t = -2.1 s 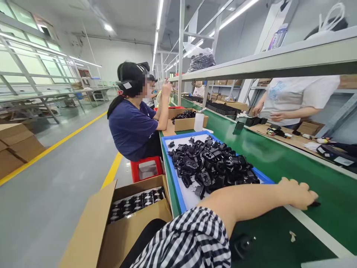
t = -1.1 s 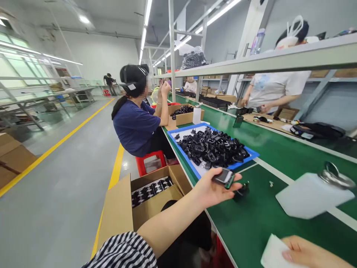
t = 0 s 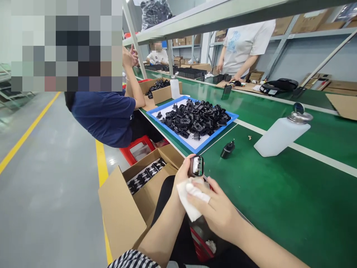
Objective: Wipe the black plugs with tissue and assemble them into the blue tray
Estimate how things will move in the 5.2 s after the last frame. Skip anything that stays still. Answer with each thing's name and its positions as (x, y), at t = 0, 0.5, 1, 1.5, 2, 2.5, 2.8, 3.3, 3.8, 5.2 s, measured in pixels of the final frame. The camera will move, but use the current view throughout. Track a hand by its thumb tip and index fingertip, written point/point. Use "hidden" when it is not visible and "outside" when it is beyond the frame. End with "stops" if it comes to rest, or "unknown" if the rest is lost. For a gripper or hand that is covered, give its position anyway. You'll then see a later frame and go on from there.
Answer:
black charger body: (196, 166) (191, 166) (187, 161) (147, 168) (162, 167) (189, 169) (217, 175) (228, 178) (223, 174) (234, 179)
white folded tissue: (191, 198) (256, 175) (251, 172) stops
black two-pin plug cap: hidden hidden hidden hidden (193, 137) (230, 159) (266, 165) (253, 165) (240, 168) (236, 175)
left hand: (192, 158)/(196, 158) (185, 156)/(192, 157) (182, 159)/(187, 157) (152, 169)/(151, 161) (155, 162)/(168, 164) (185, 162)/(195, 168) (215, 170)/(220, 181) (238, 187)/(229, 173) (226, 185)/(223, 166) (230, 183)/(230, 174)
right hand: (206, 200)/(190, 195) (256, 168)/(252, 166) (244, 163)/(241, 156) (194, 140)/(193, 137) (193, 143)/(191, 139) (233, 151)/(227, 154) (274, 156)/(264, 167) (256, 168)/(254, 165) (242, 169)/(239, 165) (235, 183)/(238, 184)

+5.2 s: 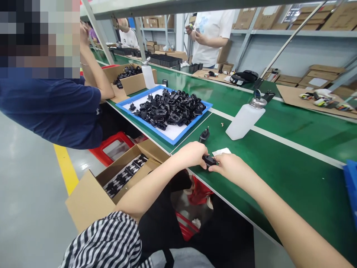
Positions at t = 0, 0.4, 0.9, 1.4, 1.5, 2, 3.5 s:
left hand: (205, 167)/(205, 159) (204, 168)/(204, 161) (207, 173)/(208, 163) (205, 172)/(204, 157) (206, 171)/(205, 159) (205, 168)/(204, 161) (251, 215)/(268, 186)
right hand: (210, 167)/(212, 167) (212, 167)/(214, 168) (212, 167)/(211, 166) (213, 166)/(205, 162) (212, 165)/(206, 164) (212, 167)/(210, 166) unknown

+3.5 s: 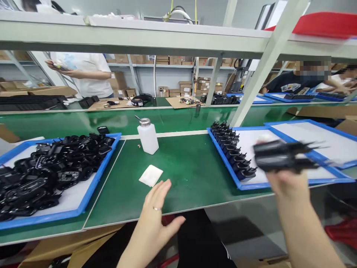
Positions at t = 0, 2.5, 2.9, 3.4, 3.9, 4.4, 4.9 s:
white folded tissue: (151, 176) (151, 176) (151, 176) (152, 172) (136, 183) (170, 173) (163, 185)
black charger body: (103, 130) (165, 142) (136, 189) (131, 192) (131, 196) (132, 190) (100, 213)
left hand: (178, 215)/(172, 184) (120, 195)/(122, 194) (127, 204)/(127, 200) (144, 190)/(138, 185) (142, 191)/(137, 188) (141, 191)/(136, 186) (103, 218)/(96, 216)
right hand: (273, 168)/(255, 140) (179, 140)/(181, 136) (152, 192)/(144, 181) (153, 168)/(154, 167) (140, 184)/(135, 172) (174, 170)/(169, 161) (164, 197)/(157, 189)

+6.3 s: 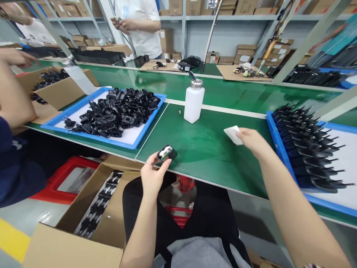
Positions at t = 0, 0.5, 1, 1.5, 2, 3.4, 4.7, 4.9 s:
black charger body: (166, 155) (200, 158) (201, 158) (201, 158) (201, 158) (198, 160) (200, 159) (202, 158)
black two-pin plug cap: hidden hidden hidden (126, 118) (166, 137) (199, 155) (202, 156) (204, 156)
left hand: (169, 159)/(162, 152) (204, 164)/(200, 155) (126, 130)/(119, 123) (132, 124)/(129, 114) (167, 144)/(161, 137) (198, 162)/(200, 151) (199, 163)/(197, 159) (199, 164)/(196, 159)
right hand: (236, 132)/(230, 131) (245, 121)/(250, 115) (243, 120)/(246, 113) (240, 121)/(241, 115) (212, 144)/(209, 129) (202, 160)/(197, 152) (201, 166)/(206, 157) (202, 166)/(207, 158)

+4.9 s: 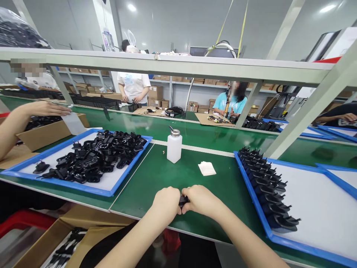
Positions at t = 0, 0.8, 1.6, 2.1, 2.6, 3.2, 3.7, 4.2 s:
black charger body: (182, 203) (182, 205) (180, 206) (179, 203) (180, 206) (294, 206) (289, 210) hidden
black two-pin plug cap: (183, 199) (182, 200) (182, 200) (180, 199) (182, 201) (303, 203) (293, 206) hidden
left hand: (178, 211)/(176, 204) (177, 208)/(178, 197) (171, 208)/(174, 205) (177, 206)/(177, 202) (179, 205)/(179, 198) (179, 208)/(179, 203) (179, 209)/(180, 206) (179, 208)/(181, 206)
right hand: (182, 212)/(186, 202) (185, 213)/(186, 201) (183, 210)/(189, 202) (181, 212)/(184, 201) (181, 217)/(182, 200) (300, 208)/(302, 200) (280, 199)/(288, 197) unknown

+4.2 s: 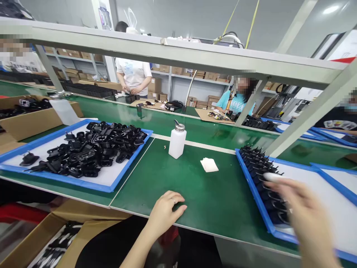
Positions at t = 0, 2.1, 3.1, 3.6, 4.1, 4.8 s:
white folded tissue: (209, 165) (200, 163) (195, 171) (199, 165) (198, 163) (195, 164)

